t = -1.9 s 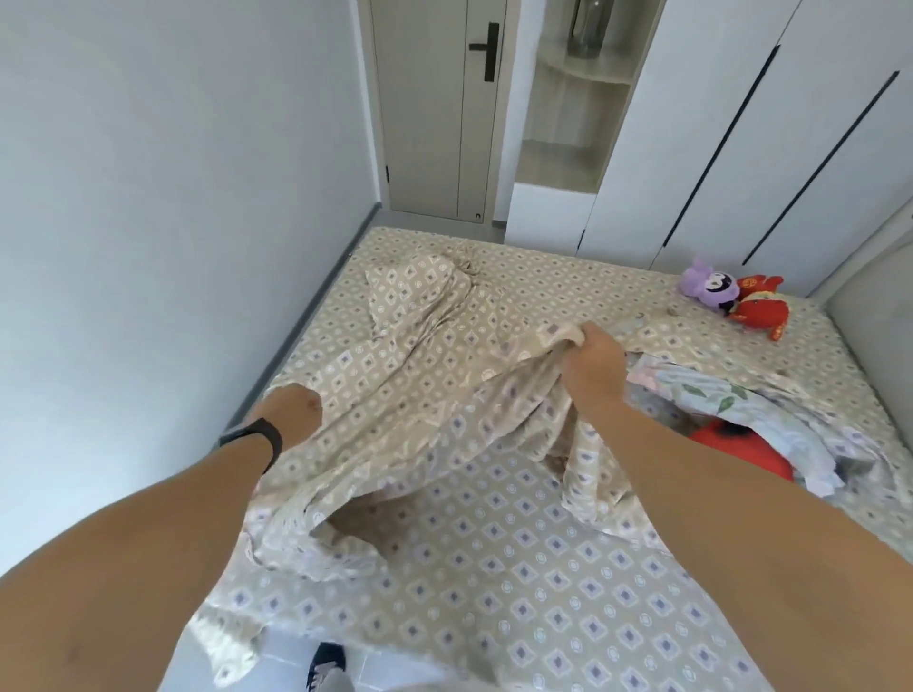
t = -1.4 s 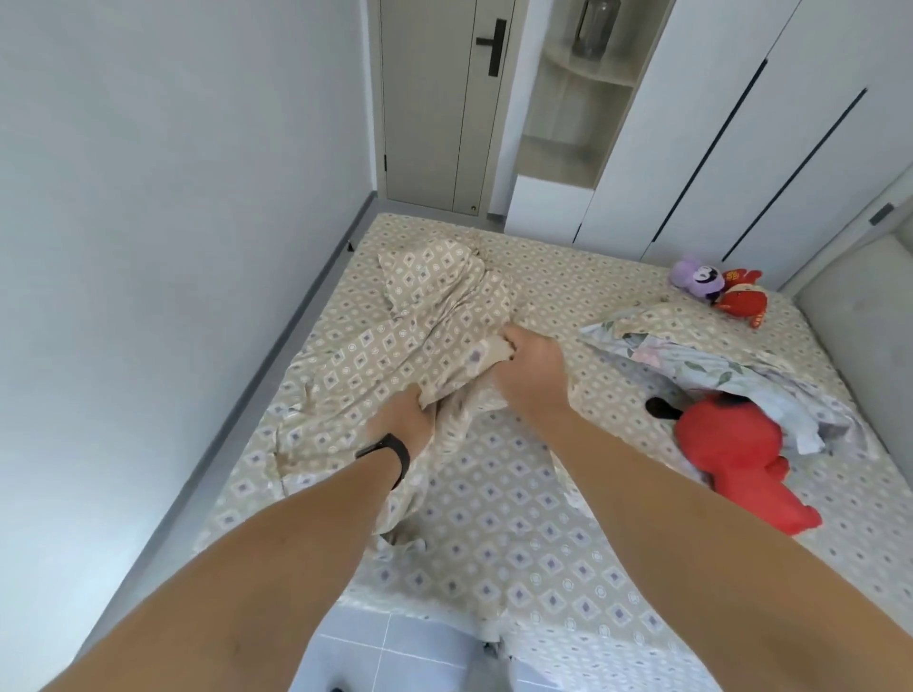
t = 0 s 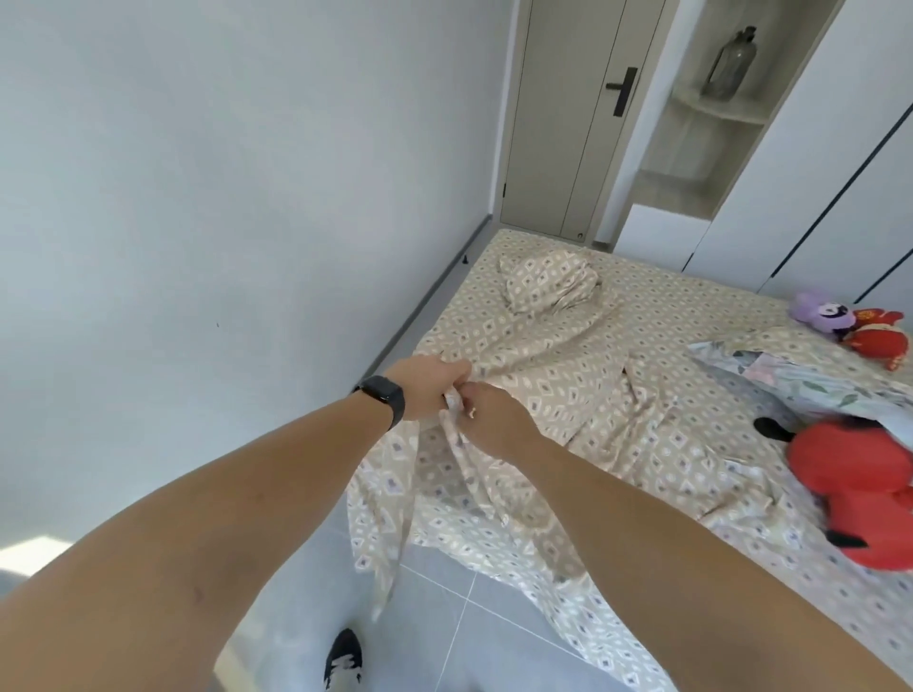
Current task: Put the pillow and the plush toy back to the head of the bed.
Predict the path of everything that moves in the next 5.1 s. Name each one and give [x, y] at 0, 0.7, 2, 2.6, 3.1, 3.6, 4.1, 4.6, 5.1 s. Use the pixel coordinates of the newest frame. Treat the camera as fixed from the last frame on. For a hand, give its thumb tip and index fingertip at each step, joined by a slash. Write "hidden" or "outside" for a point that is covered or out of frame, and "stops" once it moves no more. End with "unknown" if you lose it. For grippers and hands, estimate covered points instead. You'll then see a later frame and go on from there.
beige diamond-patterned duvet cover: [549, 399] [457, 353] [555, 407] stops
left hand: [437, 390]/[452, 384] [357, 221]/[380, 204] [342, 388]/[360, 395] [388, 346]/[397, 358] [460, 240]/[467, 243] [457, 220]/[458, 221] [461, 222]/[461, 225] [503, 198]/[502, 202] [508, 205]/[509, 208]
right hand: [456, 412]/[458, 412] [493, 320]/[485, 338] [415, 416]/[418, 427] [431, 350]/[419, 347] [465, 247]/[465, 251] [464, 232]/[467, 237] [466, 219]/[469, 224] [495, 209]/[496, 214] [511, 221]/[509, 227]

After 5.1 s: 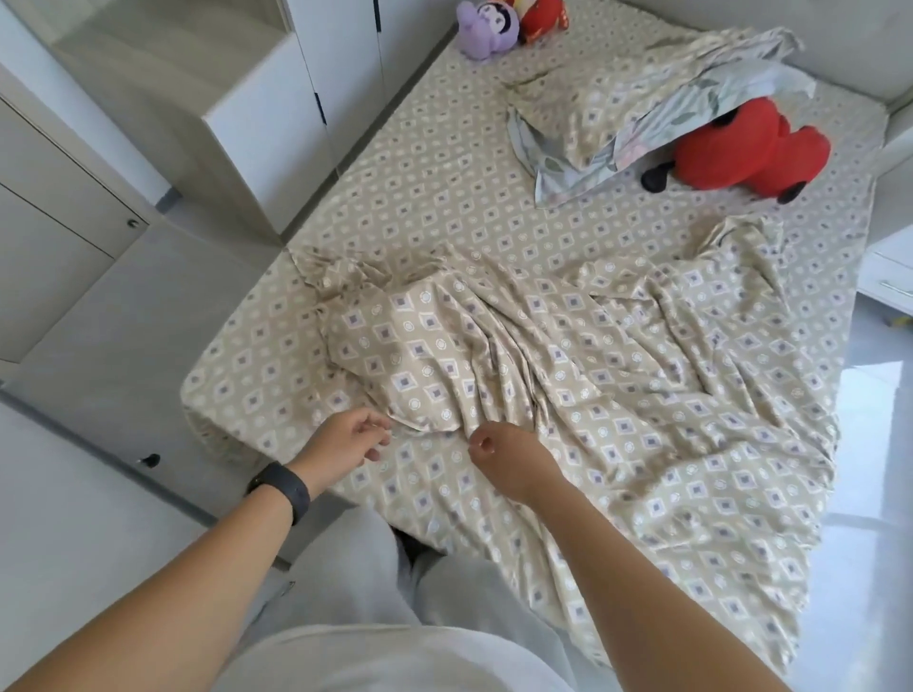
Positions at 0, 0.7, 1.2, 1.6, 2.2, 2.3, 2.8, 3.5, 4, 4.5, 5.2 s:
beige diamond-patterned duvet cover: [599, 392] [574, 377] [585, 395] [645, 388] [670, 362] [674, 356] [641, 380] [622, 406] [539, 374] [483, 360] [521, 350]
left hand: [379, 430]/[391, 431] [381, 413]/[390, 411] [460, 404]/[459, 419] [361, 236]/[398, 236] [423, 97]/[432, 132] [404, 101]/[398, 122] [368, 173]/[386, 198] [388, 355]/[396, 354] [95, 21]/outside [60, 278]/[55, 252] [359, 323]/[353, 334]
right hand: [475, 443]/[470, 444] [462, 385]/[466, 389] [442, 336]/[444, 371] [517, 266]/[537, 328] [472, 241]/[517, 287] [470, 263]/[522, 307] [439, 298]/[437, 321] [380, 349]/[435, 386] [206, 333]/[280, 373] [230, 378]/[260, 397] [402, 369]/[404, 375]

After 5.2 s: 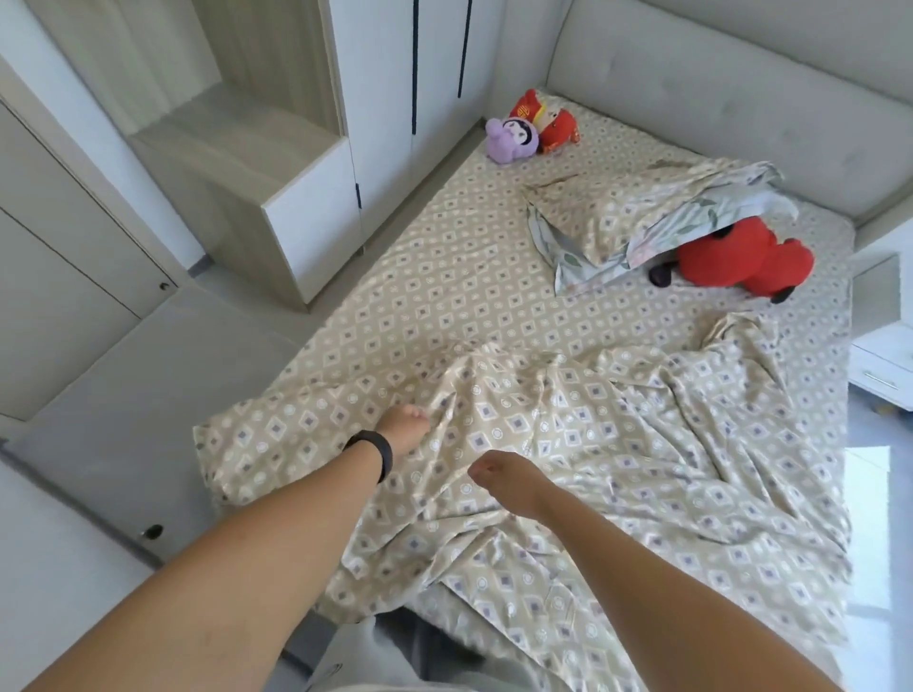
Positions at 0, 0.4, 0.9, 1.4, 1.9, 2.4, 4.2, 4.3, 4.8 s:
beige diamond-patterned duvet cover: [585, 457] [608, 432] [602, 414] [664, 509] [659, 560] [653, 564] [648, 583] [645, 581] [619, 541]
left hand: [425, 419]/[421, 430] [478, 389]/[473, 389] [504, 415]/[492, 421] [499, 560]/[503, 578] [508, 518]/[519, 516] [435, 539]/[455, 533] [438, 470]/[438, 472] [431, 438]/[433, 438] [374, 439]/[366, 437]
right hand: [473, 469]/[470, 473] [549, 432]/[540, 434] [576, 430]/[568, 428] [518, 530]/[517, 537] [551, 608]/[549, 620] [445, 533]/[467, 561] [394, 563]/[419, 583] [393, 570]/[416, 595] [475, 388]/[463, 394]

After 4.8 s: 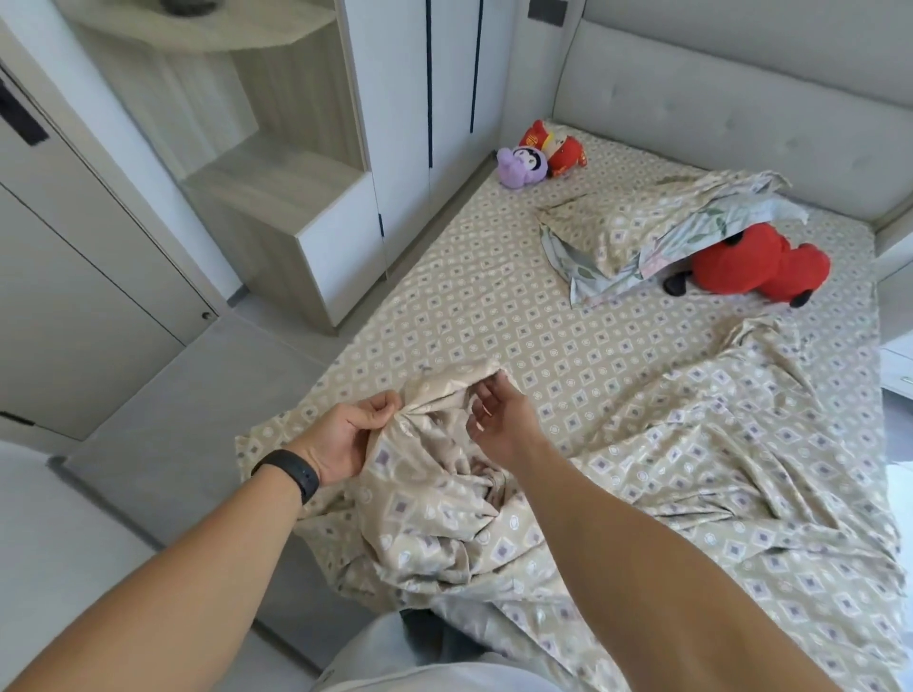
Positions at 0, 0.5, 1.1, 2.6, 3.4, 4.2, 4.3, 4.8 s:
beige diamond-patterned duvet cover: [628, 492] [623, 500] [608, 485] [559, 482] [561, 471] [547, 450] [535, 442] [514, 357]
left hand: [403, 416]/[396, 414] [422, 398]/[411, 383] [402, 328]/[421, 339] [473, 243]/[463, 276] [475, 349]/[510, 328] [464, 221]/[454, 221] [454, 212]/[450, 212] [396, 106]/[403, 95]
right hand: [493, 377]/[482, 382] [421, 324]/[429, 342] [432, 416]/[443, 417] [510, 270]/[500, 281] [484, 309]/[484, 328] [495, 348]/[488, 310] [484, 347]/[499, 297] [571, 136]/[568, 126]

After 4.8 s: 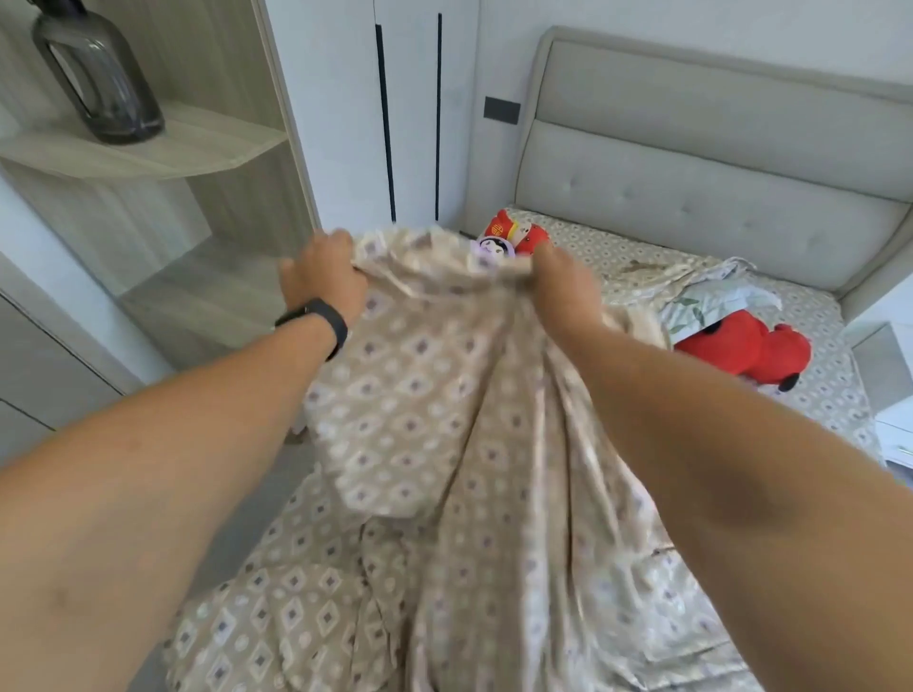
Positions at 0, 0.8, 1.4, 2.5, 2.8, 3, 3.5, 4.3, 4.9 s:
beige diamond-patterned duvet cover: [499, 485] [561, 556] [561, 556] [561, 556] [561, 556] [561, 556] [546, 589] [460, 559] [389, 527]
left hand: [340, 265]/[348, 250] [469, 688]/[467, 656] [367, 627]/[380, 621] [216, 486]/[212, 496] [233, 493]/[237, 501] [276, 526]/[304, 532] [342, 539]/[365, 534] [267, 541]/[290, 552] [220, 523]/[228, 518]
right hand: [546, 281]/[541, 268] [571, 631]/[581, 591] [410, 608]/[425, 572] [265, 523]/[284, 526] [237, 556]/[258, 559] [287, 558]/[312, 569] [318, 587]/[331, 584] [254, 539]/[251, 544] [198, 545]/[194, 555]

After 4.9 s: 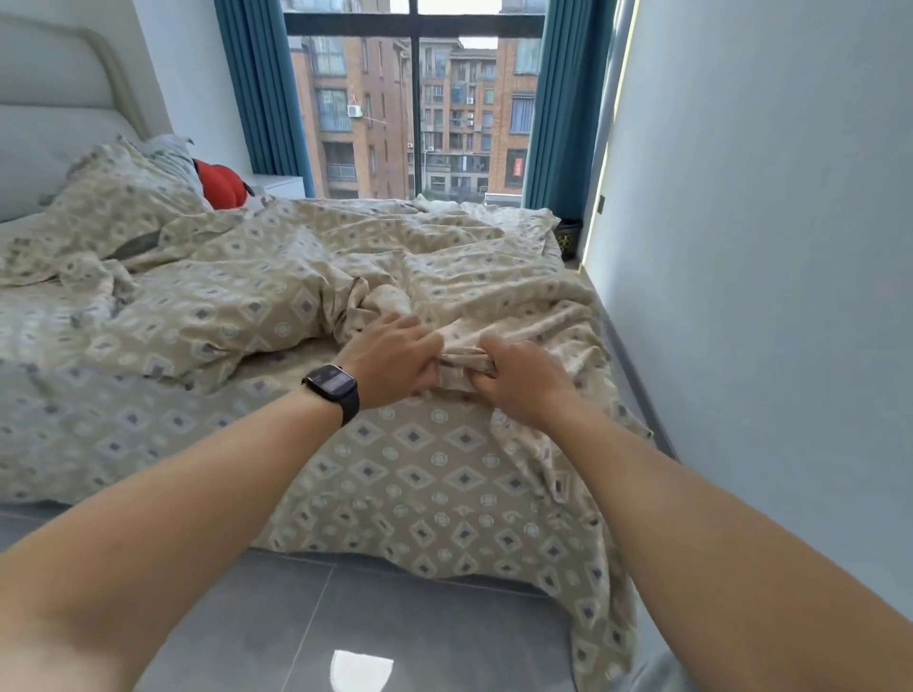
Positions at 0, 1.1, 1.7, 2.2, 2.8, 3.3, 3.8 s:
beige diamond-patterned duvet cover: [385, 285] [376, 303] [364, 318] [376, 323] [376, 333] [386, 330] [395, 333]
left hand: [430, 359]/[418, 361] [373, 415]/[385, 413] [328, 438]/[324, 438] [384, 443]/[388, 450] [466, 425]/[483, 394] [476, 426]/[512, 391] [475, 429]/[515, 393]
right hand: [471, 371]/[486, 367] [432, 434]/[419, 423] [461, 451]/[465, 453] [537, 466]/[519, 450] [556, 373]/[539, 367] [612, 415]/[613, 423] [595, 392]/[611, 408]

